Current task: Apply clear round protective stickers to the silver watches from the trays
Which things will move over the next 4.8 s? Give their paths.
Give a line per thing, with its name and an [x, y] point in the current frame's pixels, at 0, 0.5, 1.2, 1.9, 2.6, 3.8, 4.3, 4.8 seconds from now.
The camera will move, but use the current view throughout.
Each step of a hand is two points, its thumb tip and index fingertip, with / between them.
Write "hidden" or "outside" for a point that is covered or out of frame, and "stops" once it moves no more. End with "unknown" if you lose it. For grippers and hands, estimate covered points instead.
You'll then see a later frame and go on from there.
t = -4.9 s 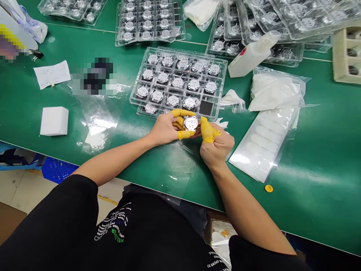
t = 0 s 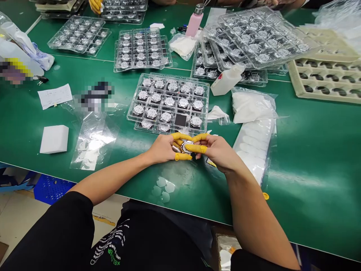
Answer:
small white wiping cloth: hidden hidden [208, 136] [197, 141] hidden [212, 141] stops
left hand: [190, 160]/[192, 139] [189, 156]/[190, 137] [188, 158]/[190, 140] [186, 156]/[188, 140] [185, 159]/[190, 140] [189, 158]/[192, 142] [188, 158]/[193, 146] [186, 149]/[189, 135]
right hand: [185, 152]/[191, 144] [214, 135]/[212, 126] [213, 137]/[216, 129] [207, 142]/[205, 140] [187, 147]/[184, 146] [211, 135]/[212, 132] [201, 139]/[206, 131] [195, 143]/[200, 134]

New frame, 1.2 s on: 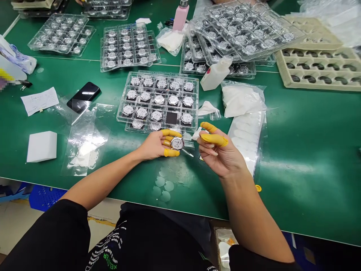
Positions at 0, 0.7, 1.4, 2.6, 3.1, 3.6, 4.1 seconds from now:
round silver watch: [177, 143] [176, 142] [174, 143] [180, 147] [180, 150] [176, 141] [177, 142]
small white wiping cloth: [197, 134] [189, 139] hidden [203, 138] [203, 137] stops
left hand: [179, 157]/[181, 138] [178, 155]/[179, 138] [178, 157]/[181, 138] [180, 157]/[183, 141] [180, 157]/[184, 144] [177, 148]/[179, 134] [176, 149]/[180, 134]
right hand: [201, 135]/[204, 127] [198, 140]/[197, 137] [178, 146]/[175, 145] [201, 132]/[202, 129] [191, 138]/[196, 128] [186, 141]/[190, 132] [192, 142]/[186, 141]

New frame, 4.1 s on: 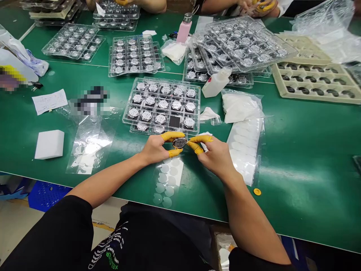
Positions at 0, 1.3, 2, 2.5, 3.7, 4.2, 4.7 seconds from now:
round silver watch: [180, 143] [178, 144] [178, 144] [178, 144] [179, 143] [178, 144] [186, 124]
right hand: [194, 144]/[189, 143] [179, 143]/[182, 142] [180, 144]/[184, 143] [180, 143]/[184, 143] [183, 137]/[183, 145] [182, 139]/[183, 148] [187, 124]/[190, 122]

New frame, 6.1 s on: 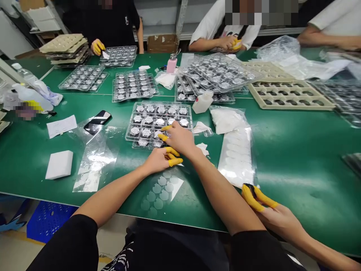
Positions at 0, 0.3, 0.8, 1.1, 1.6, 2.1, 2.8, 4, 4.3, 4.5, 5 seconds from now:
black square watch case: [249, 190] [249, 190] [249, 190] [249, 190] [250, 189] [220, 153] [176, 149] stops
left hand: [181, 162]/[178, 157] [181, 160]/[177, 155] [180, 160]/[176, 154] [180, 159]/[176, 155] [181, 158]/[178, 155] [182, 160]/[179, 149] [179, 158]/[176, 143] [177, 151]/[174, 147] [181, 156]/[175, 142] [182, 160]/[175, 141] [181, 156]/[176, 140]
right hand: [162, 133]/[164, 131] [162, 133]/[163, 131] [161, 133]/[162, 129] [161, 133]/[161, 129] [274, 189]/[269, 169] [225, 154]/[227, 146] [183, 144]/[179, 146] [179, 153]/[181, 146] [179, 148]/[184, 144] [180, 148]/[184, 144] [187, 144]/[184, 144]

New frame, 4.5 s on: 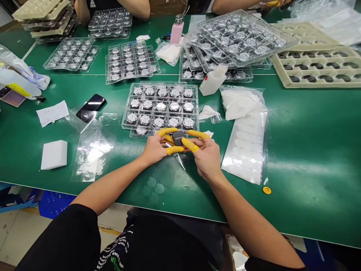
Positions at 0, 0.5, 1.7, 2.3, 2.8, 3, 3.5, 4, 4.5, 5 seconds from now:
round silver watch: [159, 122] [159, 122] [159, 122] [158, 124] [183, 132] [182, 150] [182, 153] [176, 139] [177, 142] [178, 145]
small white wiping cloth: [209, 135] [209, 135] [209, 135] [209, 135] hidden hidden hidden [205, 141] [182, 144] [183, 145]
left hand: [184, 153]/[177, 130] [182, 148]/[178, 129] [179, 147]/[180, 138] [180, 149]/[179, 145] [183, 154]/[182, 137] [185, 164]/[185, 141] [182, 165]/[185, 147] [181, 152]/[177, 135] [179, 155]/[179, 138] [180, 157]/[181, 140]
right hand: [182, 140]/[187, 134] [191, 135]/[186, 134] unknown

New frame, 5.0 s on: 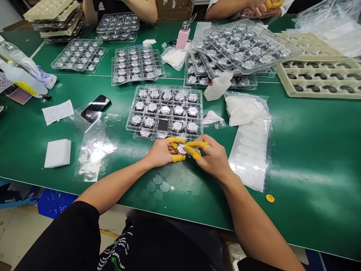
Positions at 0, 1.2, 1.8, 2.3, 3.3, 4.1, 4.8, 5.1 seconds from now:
round silver watch: [182, 149] [179, 139] [183, 150] [183, 152] [181, 144] stops
small white wiping cloth: [187, 149] [209, 140] stops
left hand: [183, 161]/[185, 144] [186, 152]/[179, 133] [184, 157]/[185, 145] [186, 162]/[189, 146] [184, 155]/[182, 139] stops
right hand: [186, 149]/[184, 149] [200, 142]/[203, 133] [190, 149]/[193, 140] [190, 150]/[190, 151] [196, 145]/[199, 143] [183, 149]/[186, 146] stops

